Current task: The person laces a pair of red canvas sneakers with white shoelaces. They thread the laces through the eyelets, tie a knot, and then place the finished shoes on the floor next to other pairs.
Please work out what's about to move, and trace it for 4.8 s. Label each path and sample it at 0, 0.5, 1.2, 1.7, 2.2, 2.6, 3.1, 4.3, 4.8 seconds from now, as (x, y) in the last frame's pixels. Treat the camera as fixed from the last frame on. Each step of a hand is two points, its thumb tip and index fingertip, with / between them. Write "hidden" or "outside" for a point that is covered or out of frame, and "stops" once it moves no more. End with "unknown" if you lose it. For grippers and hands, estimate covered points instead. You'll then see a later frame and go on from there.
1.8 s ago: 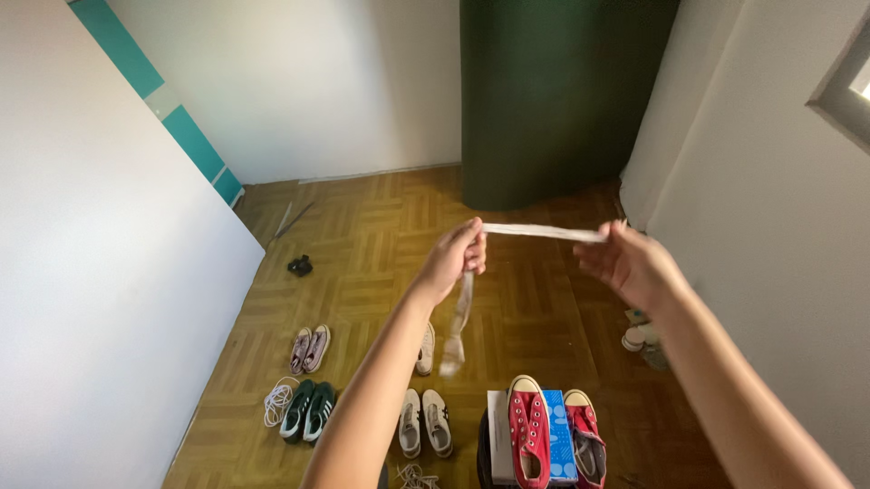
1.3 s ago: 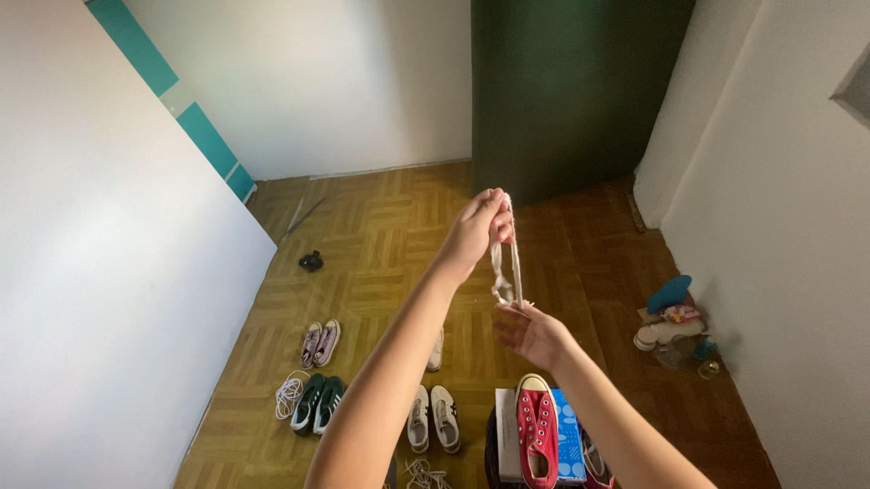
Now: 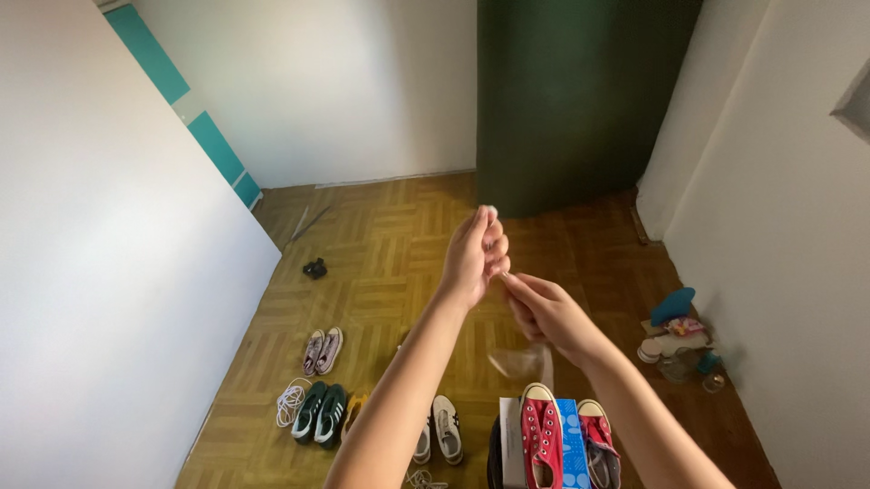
white shoelace: (523, 333) (541, 293) (525, 285) (541, 274) (553, 268) (548, 278) (527, 282) (538, 302) (538, 308)
left hand: (481, 211)/(492, 226) (500, 291)/(507, 292) (524, 265)/(525, 269) (532, 264)/(519, 261) (545, 290)/(533, 291) (534, 292)/(532, 301) (526, 283)/(516, 313) (529, 294)/(523, 309) (527, 293)/(534, 313)
right hand: (508, 277)/(502, 304) (565, 264)/(539, 268) (517, 302)/(517, 317) (534, 282)/(529, 295) (547, 272)/(534, 282) (544, 269)/(536, 269) (543, 296)/(520, 268) (539, 291)/(531, 299) (540, 308)/(532, 312)

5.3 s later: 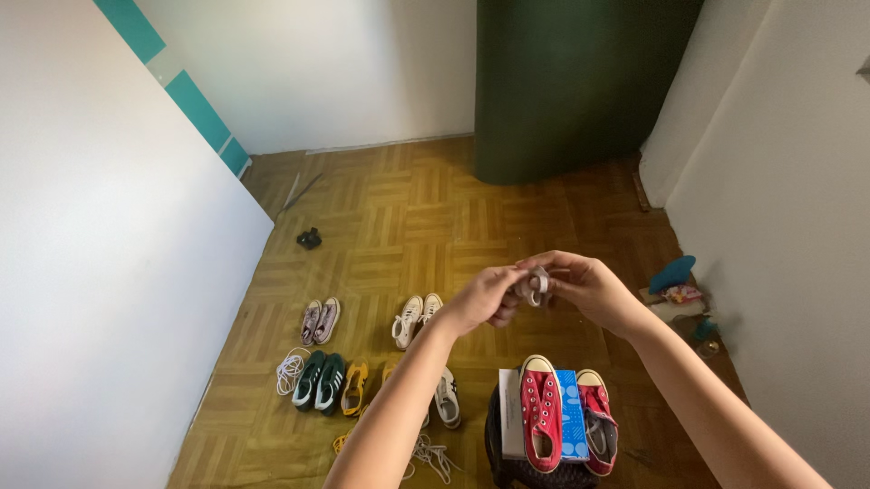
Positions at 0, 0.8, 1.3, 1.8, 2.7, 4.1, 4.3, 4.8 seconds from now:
white shoelace: (536, 285) (546, 270) (536, 339) (538, 402) (550, 424) hidden hidden hidden
red canvas sneaker: (541, 413) (541, 413) (541, 413) (541, 413) (541, 413) (545, 406) (548, 394) (632, 412)
left hand: (522, 265)/(532, 296) (505, 276)/(502, 299) (539, 346)/(541, 344) (544, 412)/(544, 417) (552, 442)/(546, 429) (550, 464)/(551, 451) (556, 451)/(559, 445) (627, 445)/(627, 439)
right hand: (537, 281)/(521, 270) (597, 247)/(589, 242) (574, 327)/(567, 323) (559, 443)/(555, 413) (566, 424)/(550, 405) (611, 457)/(608, 449) (584, 454)/(567, 420) (634, 469)/(641, 438)

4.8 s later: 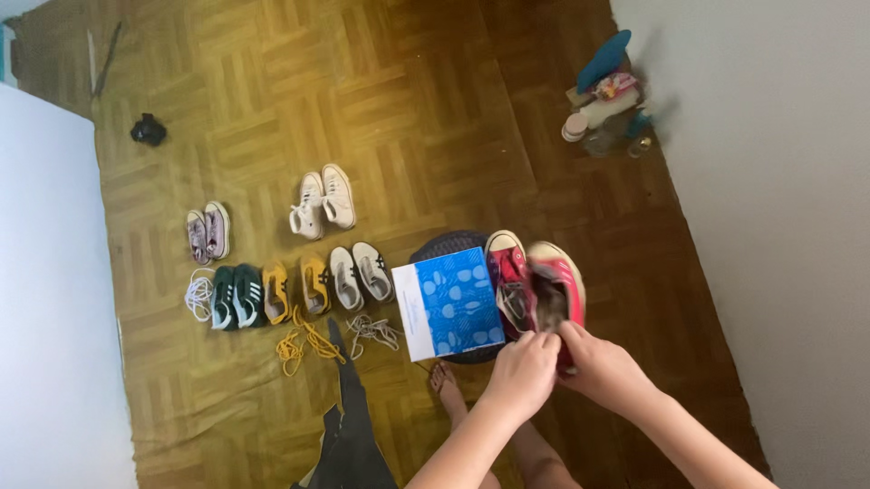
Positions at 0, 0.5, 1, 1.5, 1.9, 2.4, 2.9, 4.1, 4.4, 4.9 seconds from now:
red canvas sneaker: (556, 299) (603, 338) (608, 373) (636, 331) (507, 298) (229, 423) (200, 370) (274, 221) (268, 213) (231, 225)
red canvas sneaker: (510, 281) (508, 279) (515, 286) (536, 312) (382, 361) (161, 483) (83, 433) (244, 229) (246, 220) (216, 234)
cream high-top sneaker: (339, 197) (339, 197) (339, 197) (339, 197) (339, 197) (339, 197) (339, 197) (339, 197) (339, 197) (321, 200)
left hand: (549, 357)/(550, 349) (531, 359)/(532, 330) (547, 332)/(548, 332) (572, 343)/(557, 336) (438, 423)/(418, 408) outside (195, 449)/(185, 436) (285, 254)/(286, 249) (290, 239)/(291, 233) (325, 242)/(320, 224)
right hand: (559, 373)/(565, 339) (607, 386)/(611, 362) (623, 421)/(621, 394) (655, 374)/(659, 347) (550, 357)/(564, 330) (323, 438)/(318, 420) (284, 383)/(285, 362) (313, 244)/(310, 237) (314, 232)/(307, 224) (342, 216)/(350, 206)

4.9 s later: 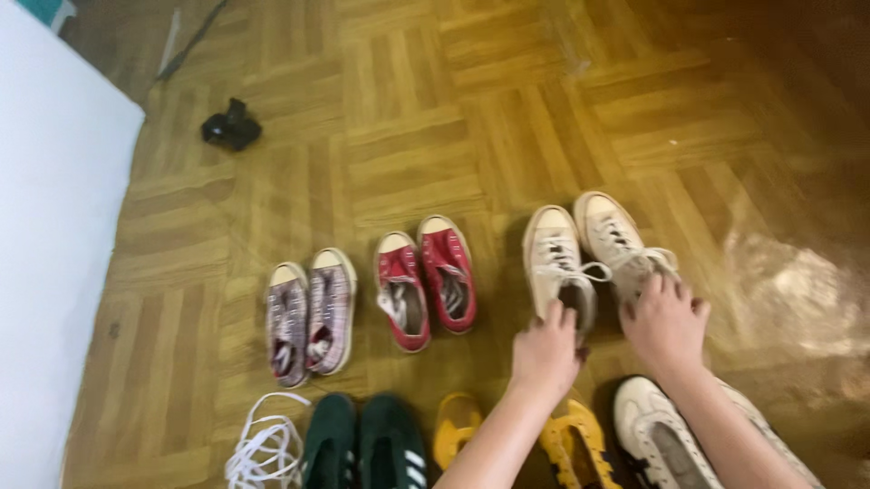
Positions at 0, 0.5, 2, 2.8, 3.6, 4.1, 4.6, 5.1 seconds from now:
cream high-top sneaker: (557, 269) (536, 264) hidden hidden hidden hidden hidden hidden
cream high-top sneaker: (621, 251) (597, 256) hidden hidden hidden hidden hidden hidden
left hand: (569, 358)/(561, 317) (543, 326)/(546, 314) unknown
right hand: (625, 302)/(651, 281) (623, 304)/(607, 278) unknown

